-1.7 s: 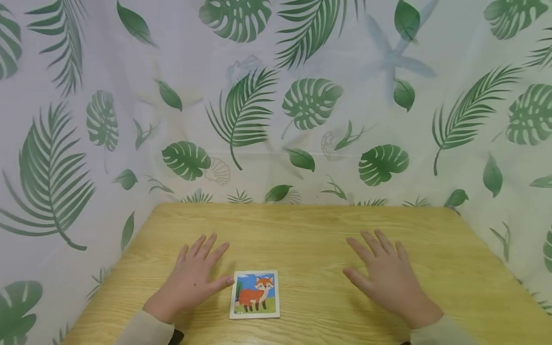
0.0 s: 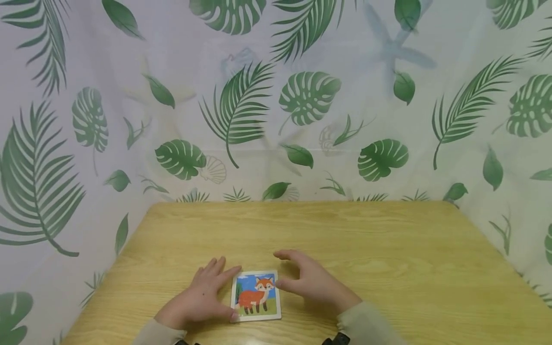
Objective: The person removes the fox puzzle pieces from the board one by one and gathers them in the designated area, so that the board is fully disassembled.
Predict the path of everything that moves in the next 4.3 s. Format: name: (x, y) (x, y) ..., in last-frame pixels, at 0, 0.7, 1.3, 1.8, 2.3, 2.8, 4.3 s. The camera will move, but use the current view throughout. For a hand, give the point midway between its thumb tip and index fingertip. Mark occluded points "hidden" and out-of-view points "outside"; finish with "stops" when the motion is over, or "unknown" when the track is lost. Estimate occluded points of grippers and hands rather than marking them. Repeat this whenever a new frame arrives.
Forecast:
right hand: (283, 258) (281, 275) (278, 276) (278, 274) (279, 273) (278, 274) (277, 267)

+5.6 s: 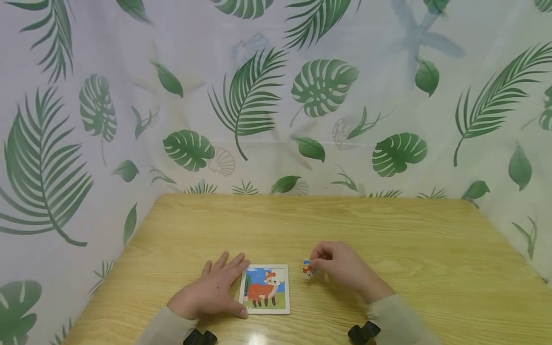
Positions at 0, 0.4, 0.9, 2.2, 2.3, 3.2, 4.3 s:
puzzle piece with fox face: (308, 268) (321, 271) (342, 274) (363, 276) (363, 276) (361, 275) hidden
right hand: (317, 255) (327, 257) (345, 257) (362, 261) (363, 262) (361, 262) (339, 256)

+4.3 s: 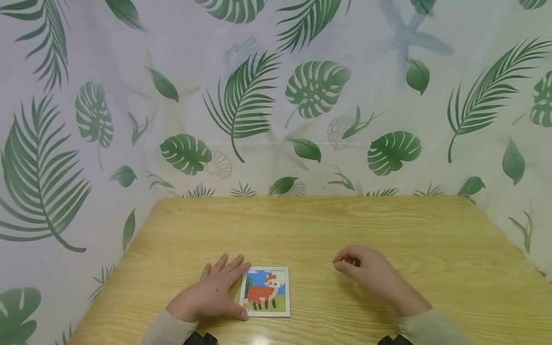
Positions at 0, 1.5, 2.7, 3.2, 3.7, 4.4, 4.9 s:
blue puzzle piece with fox ear: (266, 276) (266, 276) (265, 275) (267, 273) (270, 268) (286, 268) (312, 261)
right hand: (337, 255) (283, 263) (282, 269) (284, 266) (289, 262) (303, 260) (327, 253)

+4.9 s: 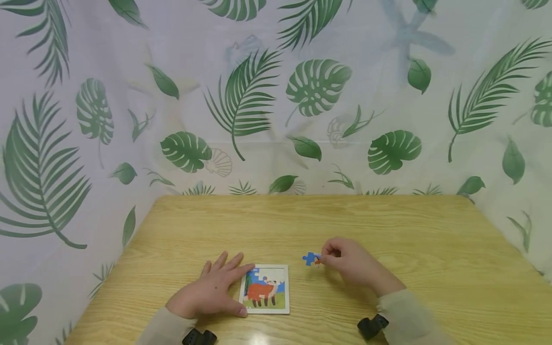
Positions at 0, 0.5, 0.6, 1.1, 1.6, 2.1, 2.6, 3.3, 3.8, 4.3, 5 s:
blue puzzle piece with fox ear: (311, 259) (336, 260) (338, 261) (337, 269) stops
right hand: (326, 251) (348, 252) (349, 253) (348, 260) (347, 261) (347, 262) (347, 263) (347, 257) (346, 251) (331, 251) (298, 253)

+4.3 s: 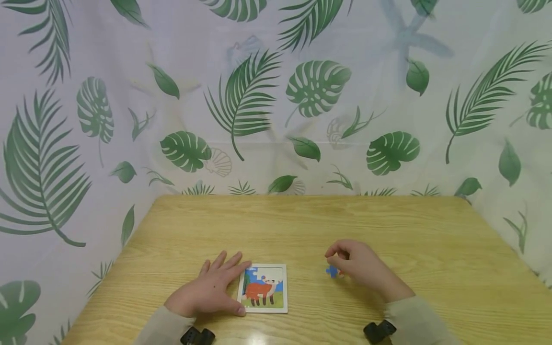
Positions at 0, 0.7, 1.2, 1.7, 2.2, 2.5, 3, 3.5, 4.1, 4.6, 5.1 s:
right hand: (330, 251) (297, 253) (277, 258) (271, 262) (269, 266) (269, 267) (265, 265) (264, 261) stops

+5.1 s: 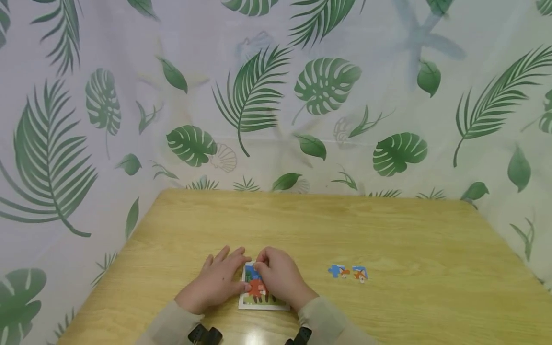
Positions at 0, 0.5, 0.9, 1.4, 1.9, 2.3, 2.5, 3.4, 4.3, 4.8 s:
puzzle piece with sky and treetop: (252, 270) (252, 270) (252, 272) (252, 272) (252, 270) (251, 270) (252, 270) (262, 260) (292, 257) (300, 261)
right hand: (266, 256) (267, 258) (265, 268) (265, 263) (264, 259) (262, 259) (263, 258) (274, 247) (300, 244) (308, 247)

